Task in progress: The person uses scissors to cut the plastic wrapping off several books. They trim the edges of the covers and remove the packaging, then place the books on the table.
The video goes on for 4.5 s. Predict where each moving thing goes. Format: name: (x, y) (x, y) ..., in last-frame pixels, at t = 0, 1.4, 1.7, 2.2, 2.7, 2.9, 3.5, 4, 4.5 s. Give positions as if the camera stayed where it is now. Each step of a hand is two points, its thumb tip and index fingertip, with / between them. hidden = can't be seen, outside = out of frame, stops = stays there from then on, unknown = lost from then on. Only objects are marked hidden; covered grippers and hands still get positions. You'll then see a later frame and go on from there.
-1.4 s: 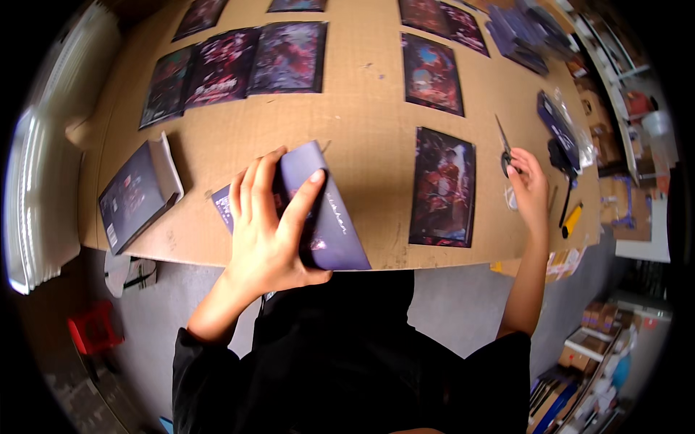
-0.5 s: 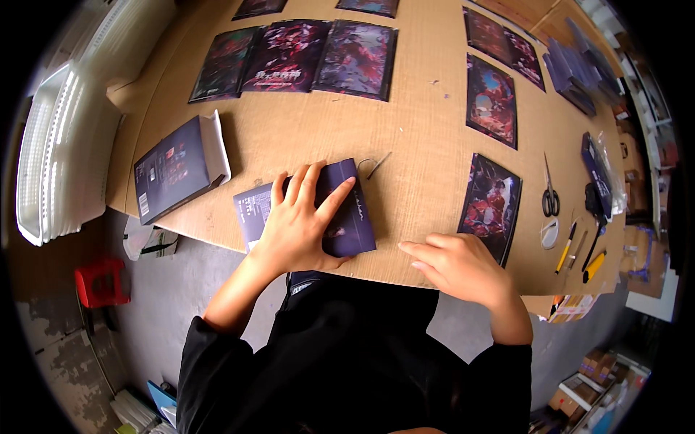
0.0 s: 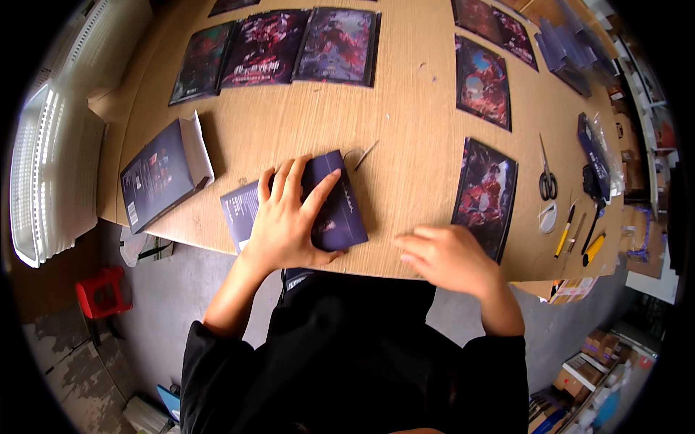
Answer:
black-handled scissors: (546, 175) (541, 194) (502, 231) (448, 269) (445, 274) (445, 273) (446, 284) (445, 298) (444, 298)
purple illustrated envelope: (304, 206) (338, 241) (337, 253) (341, 270) (341, 271) (341, 271) (348, 280) (352, 293) (351, 292)
left hand: (335, 249)/(338, 171) (301, 217)/(398, 203) (297, 224)/(411, 227) (298, 232)/(406, 264) (310, 235)/(403, 272) (272, 231)/(402, 266) (268, 243)/(407, 277) (259, 253)/(402, 284) (259, 255)/(408, 284)
right hand: (407, 257)/(406, 245) (542, 216)/(525, 173) (482, 293)/(491, 223) (446, 321)/(450, 266) (451, 320)/(448, 275) (450, 318)/(448, 275) (454, 324)/(451, 283) (453, 334)/(450, 292) (449, 338)/(449, 300)

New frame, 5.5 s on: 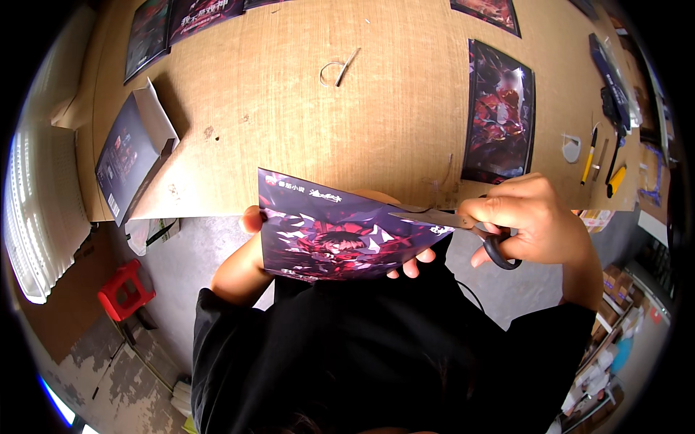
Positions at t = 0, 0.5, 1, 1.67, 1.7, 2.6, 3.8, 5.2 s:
black-handled scissors: (463, 221) (451, 230) (461, 231) (453, 236) (453, 236) (439, 235) (426, 229) (409, 223)
right hand: (475, 265)/(467, 221) (462, 280)/(453, 222) (474, 278)/(465, 221) (462, 286)/(452, 226) (462, 287)/(452, 227) (444, 276)/(436, 222) (429, 282)/(419, 218) (416, 293)/(405, 222)

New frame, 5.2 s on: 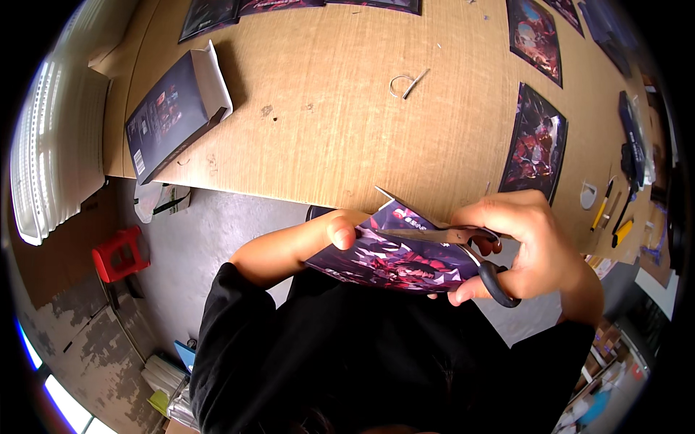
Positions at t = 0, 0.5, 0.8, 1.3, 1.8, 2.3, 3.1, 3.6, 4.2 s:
black-handled scissors: (454, 235) (467, 228) (467, 218) (550, 200) (594, 156) stops
purple illustrated envelope: hidden hidden hidden hidden hidden (411, 230) (361, 213) (393, 261) (419, 263)
sleeved art card, red-robed figure on lavender: hidden hidden hidden hidden hidden (426, 229) (525, 67) (437, 173) (432, 153)
right hand: (454, 298)/(456, 233) (455, 282)/(458, 243) (454, 268)/(454, 234) (514, 213)/(526, 174) (597, 165)/(604, 162) (483, 238)/(476, 206) (603, 32)/(577, 14) (462, 87)/(469, 89) (458, 65)/(461, 69)

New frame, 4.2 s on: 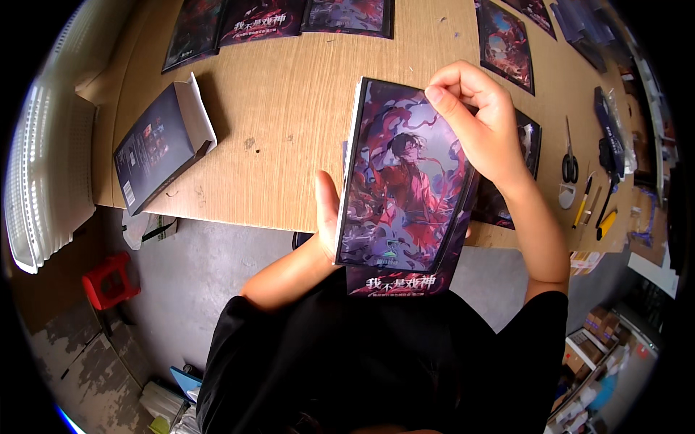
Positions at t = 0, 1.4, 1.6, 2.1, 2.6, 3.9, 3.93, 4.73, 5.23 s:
purple illustrated envelope: (400, 280) (396, 230) (407, 228) (442, 214) (448, 218) (309, 222) (303, 220) (301, 213) (328, 217)
sleeved art card, red-robed figure on lavender: (404, 179) (488, 78) (481, 62) (515, 83) (545, 74) outside stops
left hand: (291, 166)/(411, 145) (352, 216)/(444, 210) (374, 220)/(453, 218) (387, 222)/(463, 204) (388, 245)/(469, 211) (216, 221)/(348, 162) (210, 223)/(338, 160) (209, 237)/(292, 160) (227, 247)/(332, 170)
right hand: (426, 92)/(429, 95) (569, 9)/(558, 5) outside (587, 41)/(578, 41) (634, 78)/(616, 68) (400, 40)/(421, 15) (395, 52)/(416, 25) (387, 238)/(390, 201) (433, 245)/(455, 252)

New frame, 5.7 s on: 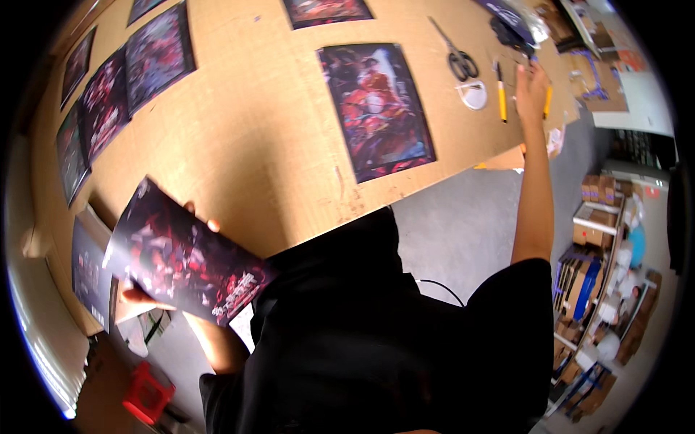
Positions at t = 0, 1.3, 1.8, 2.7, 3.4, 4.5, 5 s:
purple illustrated envelope: (185, 255) (248, 14) (231, 9) (227, 16) stops
open purple cardboard box: (92, 266) (92, 266) (92, 266) (100, 248) (51, 252) stops
dark sleeved art card pack, red and white figure: (376, 110) (376, 110) (376, 110) (376, 110) (372, 104) (178, 215) (144, 232)
left hand: (130, 314)/(138, 223) (209, 80)/(199, 51) (211, 75)/(192, 45) (117, 293)/(82, 230) (72, 277)/(56, 271) (225, 283)/(166, 225) (184, 292)/(131, 250)
right hand: (517, 64)/(532, 60) outside (237, 34)/(230, 12) (428, 114)/(428, 91) (399, 112)/(395, 74) (222, 248)/(193, 205) (204, 268)/(158, 221)

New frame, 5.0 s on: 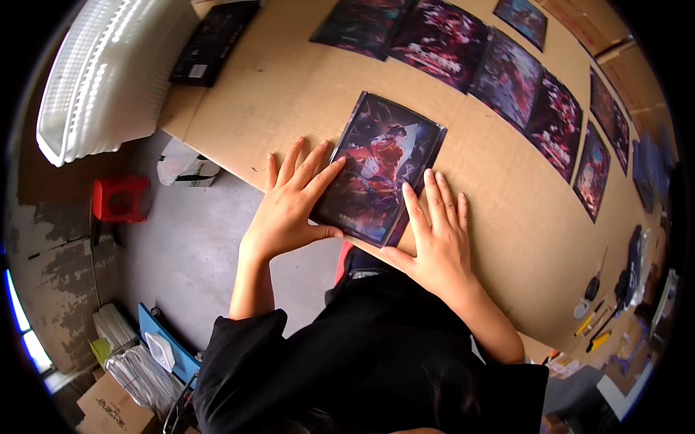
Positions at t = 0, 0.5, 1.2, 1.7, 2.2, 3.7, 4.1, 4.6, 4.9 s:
dark sleeved art card pack, red and white figure: (380, 168) (308, 116) stops
sleeved art card pack, red scene with blue sky: (592, 171) (592, 171) (592, 171) (589, 172) (578, 167) (449, 203) (447, 196) (455, 196) (455, 196)
left hand: (336, 235)/(344, 159) (272, 173)/(263, 116) (219, 182)/(209, 157) (276, 164)/(270, 130) (314, 184)/(314, 158) (416, 269)/(435, 209) (407, 260)/(419, 190) (413, 259)/(427, 187) (415, 260)/(424, 186)
right hand: (387, 246)/(407, 183) (311, 182)/(330, 124) (317, 287)/(304, 251) (586, 149)/(596, 133) (585, 142)/(593, 130) (467, 180)/(486, 149) (499, 201)/(514, 172) (502, 203)/(512, 175) (504, 203)/(511, 176)

